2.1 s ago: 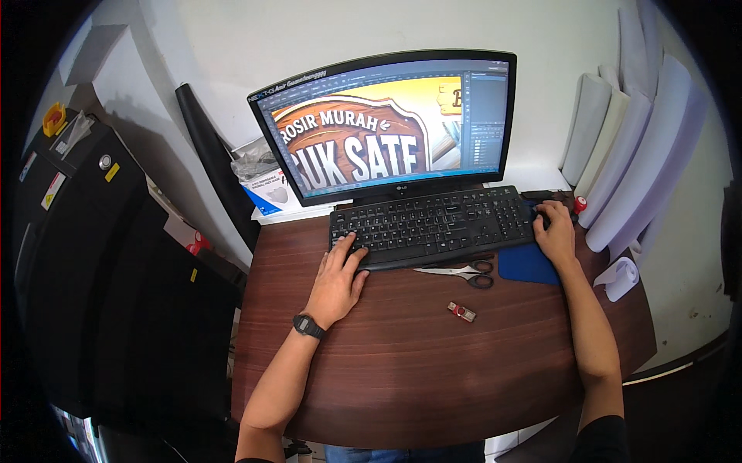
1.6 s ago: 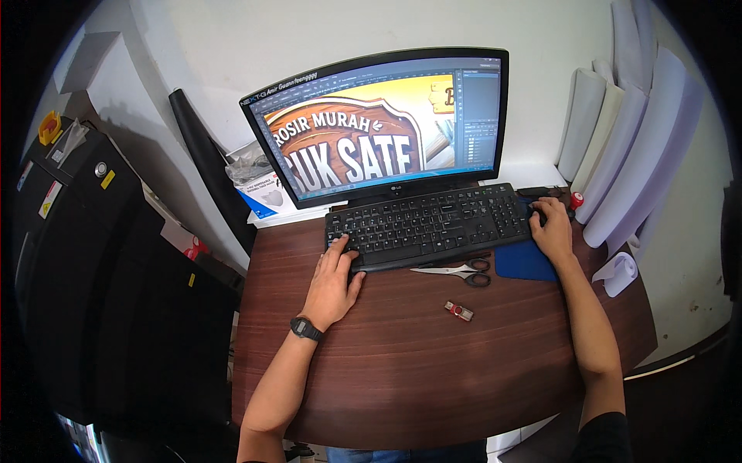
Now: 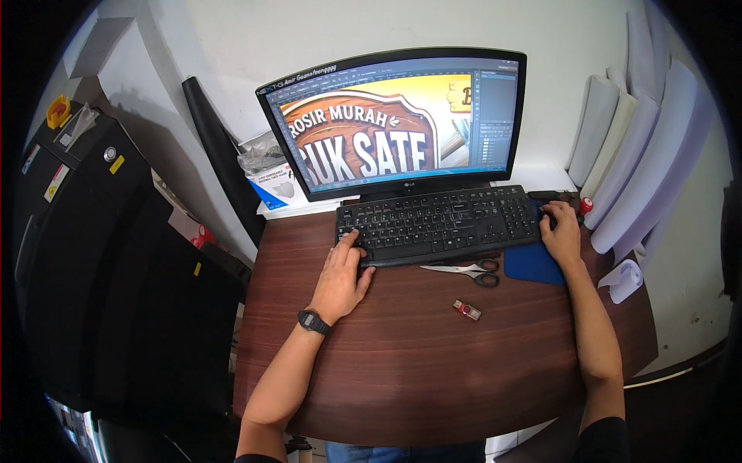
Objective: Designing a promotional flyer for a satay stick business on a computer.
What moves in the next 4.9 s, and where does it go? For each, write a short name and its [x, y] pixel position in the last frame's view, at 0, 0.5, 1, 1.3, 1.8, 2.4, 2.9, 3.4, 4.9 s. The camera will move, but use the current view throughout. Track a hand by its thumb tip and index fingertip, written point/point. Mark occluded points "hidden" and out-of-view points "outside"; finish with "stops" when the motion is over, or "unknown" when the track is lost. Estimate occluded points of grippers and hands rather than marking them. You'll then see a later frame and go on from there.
left hand: [370, 270]/[362, 253] [369, 269]/[361, 255] [370, 270]/[374, 252] [369, 270]/[378, 251] [370, 269]/[365, 250] stops

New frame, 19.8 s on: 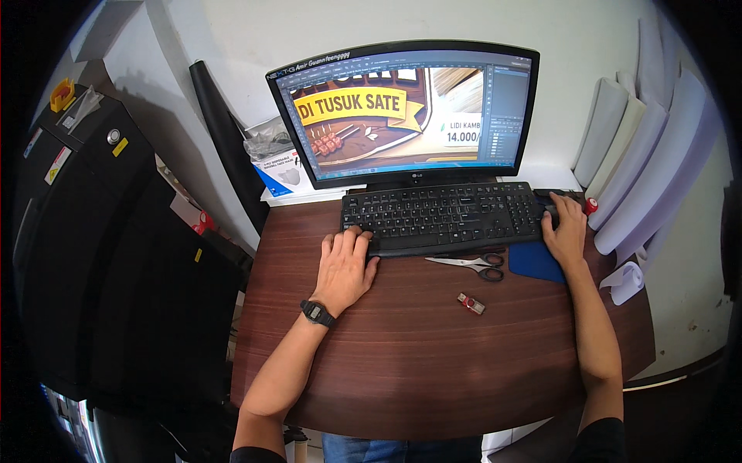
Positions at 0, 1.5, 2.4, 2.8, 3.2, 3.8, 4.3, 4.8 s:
right hand: [549, 215]/[552, 197] [560, 201]/[566, 188] [554, 203]/[561, 190] [554, 203]/[562, 190] [550, 207]/[557, 194] [551, 209]/[554, 199] stops

